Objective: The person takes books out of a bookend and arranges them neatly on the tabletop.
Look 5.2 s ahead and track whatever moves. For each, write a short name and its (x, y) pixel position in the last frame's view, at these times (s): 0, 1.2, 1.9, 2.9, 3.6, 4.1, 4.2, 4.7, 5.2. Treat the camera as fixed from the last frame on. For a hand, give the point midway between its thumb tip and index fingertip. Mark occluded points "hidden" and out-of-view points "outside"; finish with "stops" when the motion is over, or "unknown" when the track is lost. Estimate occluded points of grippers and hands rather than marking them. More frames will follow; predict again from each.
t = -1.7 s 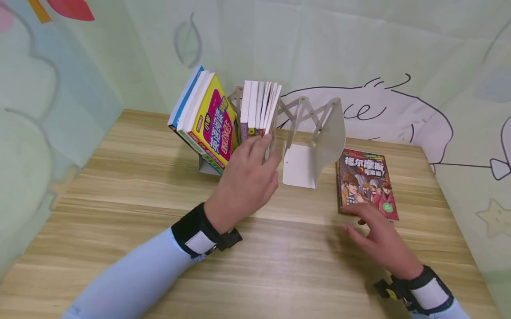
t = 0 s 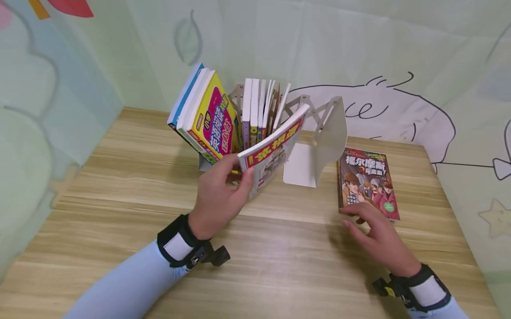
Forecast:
pink and white Caigentan comic book: (274, 153) (322, 208) (384, 181) (368, 184) stops
blue and beige Caigentan comic book: (278, 115) (278, 115) (278, 115) (278, 115) (278, 115) (278, 115) (278, 115) (273, 117) (275, 128)
left hand: (244, 166) (272, 196) (265, 197) (263, 200) (262, 199) (262, 178) (263, 172) (270, 140) (266, 150)
right hand: (331, 216) (338, 216) (399, 185) (376, 191) (381, 194) (355, 202) (347, 207) (332, 218) (330, 221)

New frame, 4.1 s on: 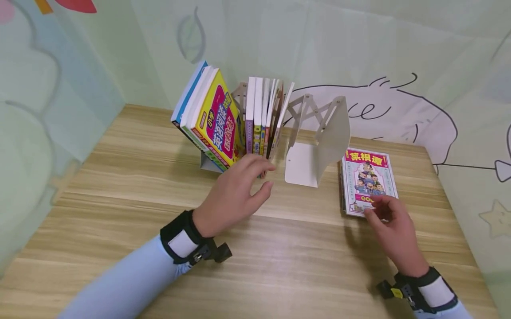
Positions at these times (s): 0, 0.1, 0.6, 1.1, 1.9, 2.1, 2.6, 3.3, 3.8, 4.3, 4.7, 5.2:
blue and beige Caigentan comic book: (279, 125) (279, 125) (281, 117) (281, 128) (281, 143) (279, 145) (272, 151) (305, 219) (311, 217) (323, 194) (324, 199) (380, 184)
left hand: (264, 177) (266, 171) (274, 140) (269, 149) (260, 162) (255, 164) (242, 169) (266, 200) (274, 203) (275, 218) (276, 220) (273, 212)
right hand: (357, 202) (348, 207) (334, 218) (332, 221) (331, 221) (329, 222) (329, 222) (315, 229) (319, 234) (329, 225) (338, 212) (391, 197)

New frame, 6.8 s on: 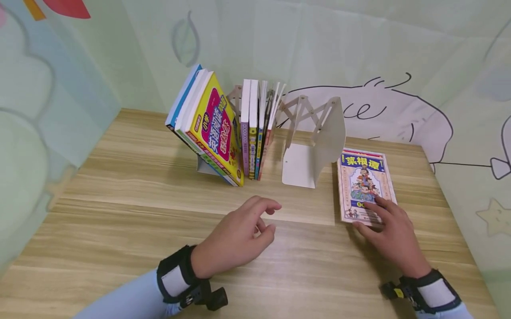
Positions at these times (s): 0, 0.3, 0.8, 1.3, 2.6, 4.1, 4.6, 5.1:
pink Journey to the West book: (271, 128) (271, 128) (271, 128) (273, 119) (281, 145) (297, 216) (325, 193) (333, 190)
left hand: (269, 217) (267, 216) (260, 193) (268, 150) (258, 164) (260, 188) (271, 214) (276, 222)
right hand: (348, 213) (348, 210) (350, 208) (355, 210) (353, 213) (314, 239) (330, 228) (343, 222)

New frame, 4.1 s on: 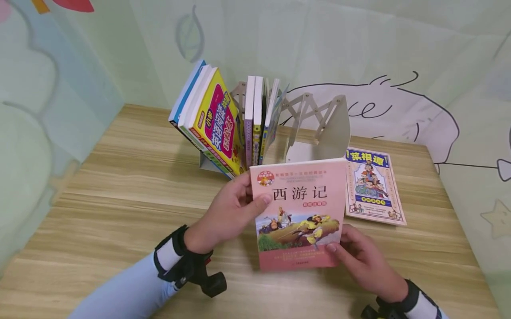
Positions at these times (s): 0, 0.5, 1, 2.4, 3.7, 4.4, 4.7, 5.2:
pink Journey to the West book: (299, 215) (328, 193) (336, 189) (375, 185) stops
blue and yellow daily reading book: (271, 122) (271, 122) (271, 122) (271, 122) (278, 117) (280, 127) (279, 134) (276, 141)
left hand: (263, 187) (274, 213) (279, 221) (270, 219) (262, 145) (252, 142) (252, 151) (247, 155)
right hand: (316, 238) (332, 227) (346, 222) (394, 199) (347, 215) (340, 219) stops

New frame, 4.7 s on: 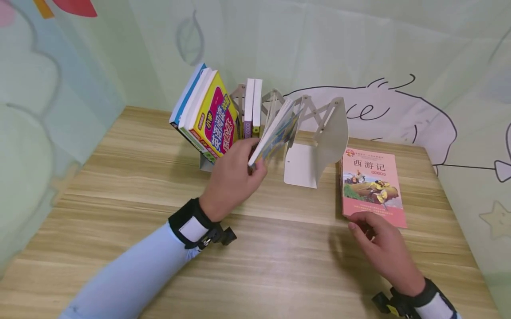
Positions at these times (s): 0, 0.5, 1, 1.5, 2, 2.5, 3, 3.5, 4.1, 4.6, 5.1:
blue and yellow daily reading book: (275, 135) (271, 140) (277, 169) (311, 229) (351, 204) (350, 189) (398, 171) (377, 188) stops
left hand: (251, 152) (246, 156) (244, 186) (277, 229) (284, 217) (283, 229) (283, 231) (282, 230) (280, 223) (254, 164) (252, 135)
right hand: (337, 219) (337, 221) (335, 217) (324, 233) (342, 221) (346, 211) (400, 191) (398, 196) (377, 202) (377, 205) (373, 206)

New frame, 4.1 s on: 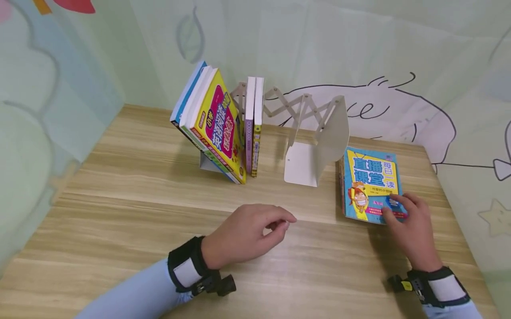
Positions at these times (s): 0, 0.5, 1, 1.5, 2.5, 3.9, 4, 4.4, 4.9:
yellow Diary of a Wimpy Kid book: (258, 126) (258, 126) (259, 120) (262, 130) (274, 164) (313, 213) (325, 208) (387, 176) (391, 181)
left hand: (281, 222) (255, 163) (253, 134) (242, 141) (241, 162) (269, 186) (265, 183) (263, 187) (262, 190)
right hand: (377, 201) (377, 204) (373, 204) (372, 206) (363, 202) (330, 218) (339, 214) (392, 192) (407, 187)

